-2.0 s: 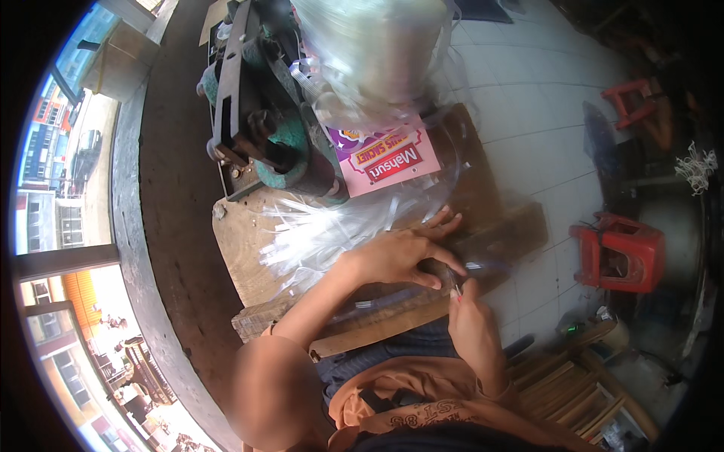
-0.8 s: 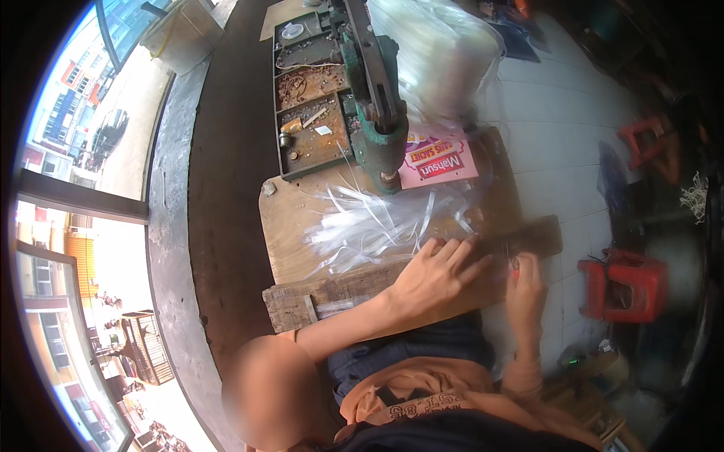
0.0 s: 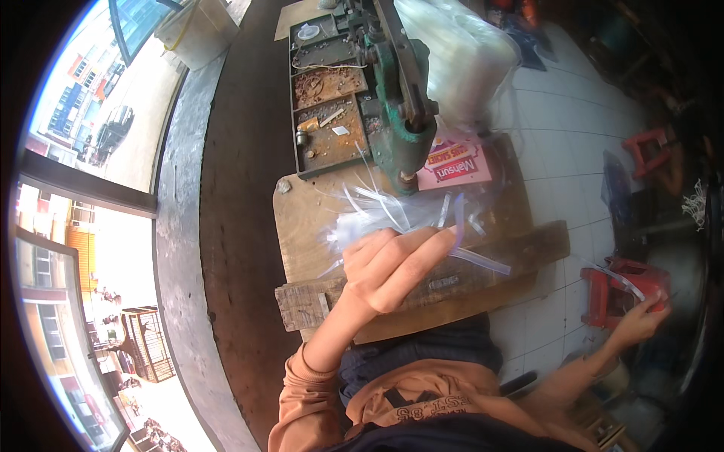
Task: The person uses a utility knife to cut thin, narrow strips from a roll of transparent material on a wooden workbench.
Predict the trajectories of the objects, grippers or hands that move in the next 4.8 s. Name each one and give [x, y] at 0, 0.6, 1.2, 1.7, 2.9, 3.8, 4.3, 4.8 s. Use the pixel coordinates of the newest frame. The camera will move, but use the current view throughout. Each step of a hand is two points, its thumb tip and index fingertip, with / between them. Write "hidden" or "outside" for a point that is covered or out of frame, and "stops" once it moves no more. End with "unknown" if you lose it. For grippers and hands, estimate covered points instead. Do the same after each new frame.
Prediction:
red utility knife: [656, 305] [476, 311] [446, 341] [449, 325] [460, 328] [436, 347] [423, 344] [418, 330]
long transparent plastic strip: [628, 285] [448, 294] [412, 318] [432, 300] [431, 309] [436, 304] [432, 304] [424, 308]
short transparent plastic strip: [464, 253] [366, 283] [366, 283] [368, 268] hidden hidden hidden hidden
left hand: [429, 240]/[448, 227] [442, 321]/[435, 286] [407, 327]/[402, 302] [376, 289]/[365, 265] [418, 309]/[414, 299] [404, 315]/[400, 307] [399, 319]/[388, 307] [385, 320]/[381, 313]
right hand: [655, 290]/[661, 292] [453, 311]/[458, 308] [425, 341]/[421, 325] [448, 320]/[448, 309] [438, 320]/[440, 298] [433, 311]/[426, 297] [423, 312]/[412, 297] [405, 329]/[402, 312]

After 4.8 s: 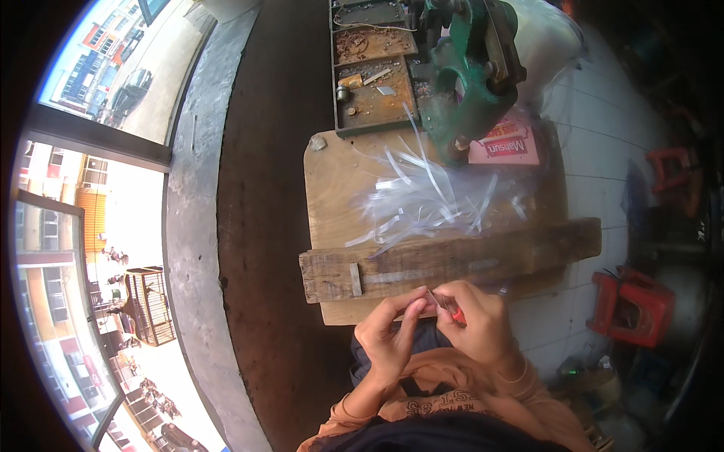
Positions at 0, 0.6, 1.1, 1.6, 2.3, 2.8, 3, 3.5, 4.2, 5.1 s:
red utility knife: [455, 313] [417, 293] [390, 287] [387, 287] [426, 281] [543, 262] [576, 258] [617, 241] [645, 247] [495, 276]
long transparent plastic strip: [464, 289] [431, 286] [403, 288] [397, 289] [408, 282] [458, 276] [477, 275] [487, 271] [489, 271] [458, 276]
left hand: [420, 299]/[417, 290] [379, 291]/[379, 282] [347, 295]/[349, 290] [370, 314]/[367, 298] [380, 319]/[395, 303] [366, 308]/[408, 276] [361, 308]/[406, 275] [359, 310]/[405, 275] [362, 312]/[405, 276] [368, 309]/[405, 274]
right hand: [440, 311]/[441, 291] [400, 290]/[406, 282] [379, 290]/[391, 281] [379, 288]/[390, 280] [422, 283]/[432, 273] [522, 274]/[523, 267] [556, 267]/[555, 266] [602, 254]/[599, 244] [633, 239]/[633, 229] [479, 272]/[476, 260]

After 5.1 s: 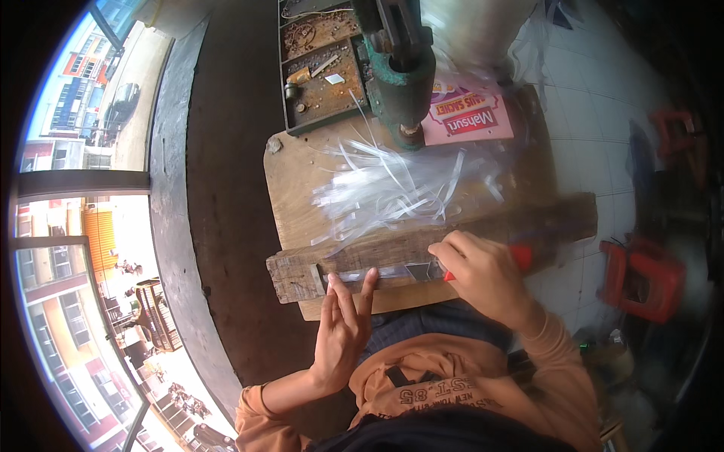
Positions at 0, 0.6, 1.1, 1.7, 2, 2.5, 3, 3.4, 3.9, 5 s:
red utility knife: [464, 268] [477, 283] [515, 273] [526, 276] [535, 272] [539, 271] [526, 276] [549, 262] [566, 230] [560, 303]
long transparent plastic strip: [424, 269] [426, 275] [431, 272] [440, 272] [446, 271] [445, 269] [447, 268] [448, 268] [452, 260] [460, 258]
right hand: [447, 264]/[441, 253] [455, 277]/[445, 265] [463, 272]/[449, 259] [484, 273]/[472, 255] [498, 273]/[485, 259] [501, 271]/[488, 257] [509, 265]/[511, 262] [535, 261]/[534, 250] [543, 233]/[560, 228] [525, 266]/[524, 232]

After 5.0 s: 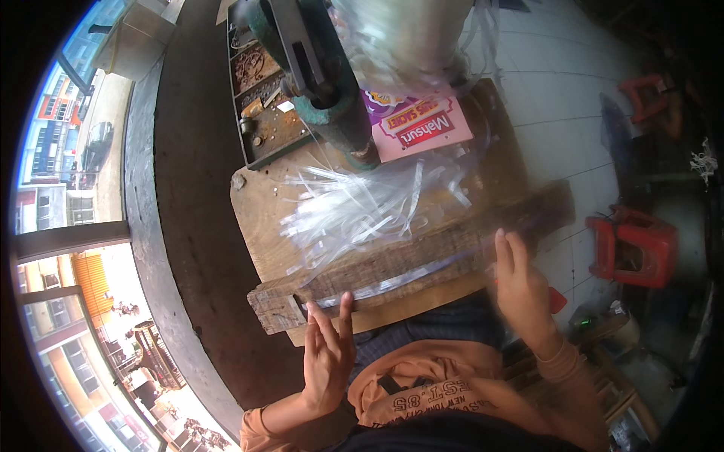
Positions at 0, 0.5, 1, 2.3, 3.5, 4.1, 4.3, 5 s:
red utility knife: [545, 296] hidden hidden [477, 268] [521, 225] [520, 232] [538, 254] [545, 303]
left hand: [316, 332]/[342, 294] [333, 328]/[341, 295] [316, 334]/[342, 295] [319, 332]/[340, 294] [332, 332]/[341, 297] [339, 334]/[338, 299] stops
right hand: [505, 263]/[498, 231] [496, 278]/[451, 255] [493, 289]/[454, 257] [477, 267]/[474, 256] [504, 231]/[515, 221] [509, 232]/[514, 222] [509, 239]/[502, 234] [505, 279]/[471, 252]

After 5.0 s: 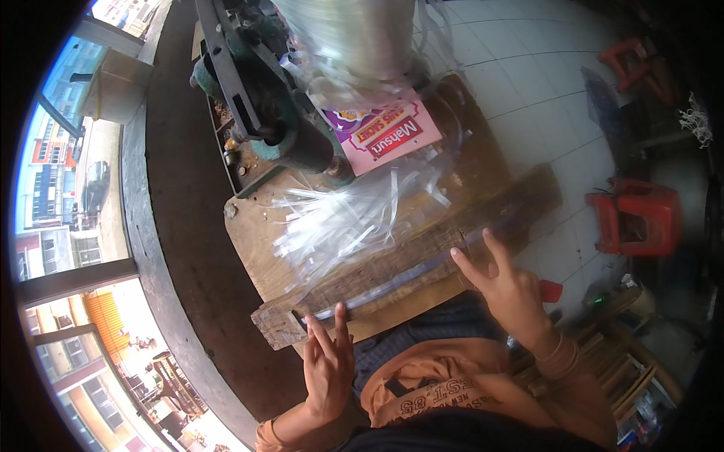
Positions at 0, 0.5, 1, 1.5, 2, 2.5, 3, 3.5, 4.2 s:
red utility knife: [541, 290] [538, 295] [534, 298] [488, 290] [482, 269] [481, 271] [474, 266] [474, 266] [506, 233]
long transparent plastic strip: [428, 266] [418, 268] [427, 263] [430, 265] [428, 267] [427, 267] [425, 269] [423, 270] [500, 229]
left hand: [343, 338]/[337, 306] [321, 345]/[325, 304] [445, 258]/[470, 244] [443, 267]/[477, 242] stops
right hand: [498, 271]/[458, 249] [491, 275]/[456, 250] [485, 278]/[454, 254] [488, 290]/[492, 265] [476, 279]/[481, 271] [474, 277]/[483, 274] [470, 276]/[482, 274] [470, 276]/[482, 276] [500, 231]/[509, 225]

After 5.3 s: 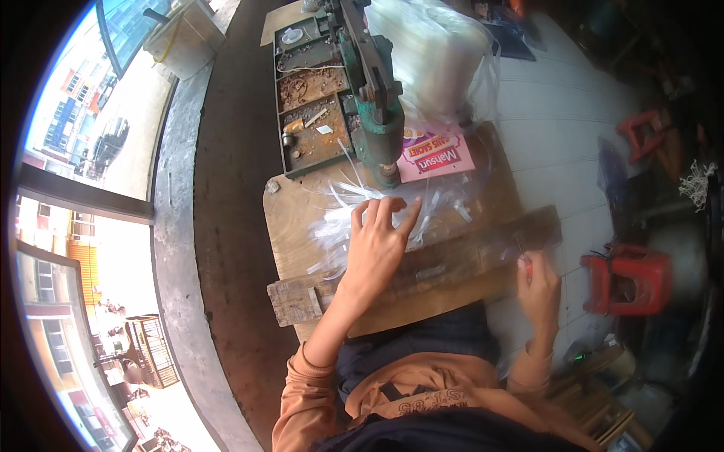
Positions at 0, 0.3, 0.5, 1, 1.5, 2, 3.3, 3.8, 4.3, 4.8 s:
red utility knife: [527, 267] [496, 304] [475, 308] [451, 324] [440, 333] [443, 334] [350, 309] [346, 307] [374, 306] [508, 268]
long transparent plastic strip: [515, 255] [463, 289] [450, 298] [471, 296] [476, 286] [479, 279] [432, 277] [427, 277] [439, 274] [433, 284]
left hand: [399, 229]/[415, 195] [451, 306]/[449, 262] [431, 305]/[429, 278] [419, 306]/[419, 300] [402, 310]/[394, 295] [405, 316]/[389, 298] [314, 319]/[309, 318] [347, 333]/[337, 330] [347, 337]/[341, 315] [336, 328]/[356, 293]
right hand: [521, 263]/[526, 259] [480, 296]/[482, 296] [456, 300]/[456, 302] [442, 318]/[439, 303] [431, 317]/[428, 296] [432, 317]/[423, 295] [347, 313]/[343, 294] [343, 309]/[342, 297] [344, 305]/[348, 288] [493, 274]/[495, 261]

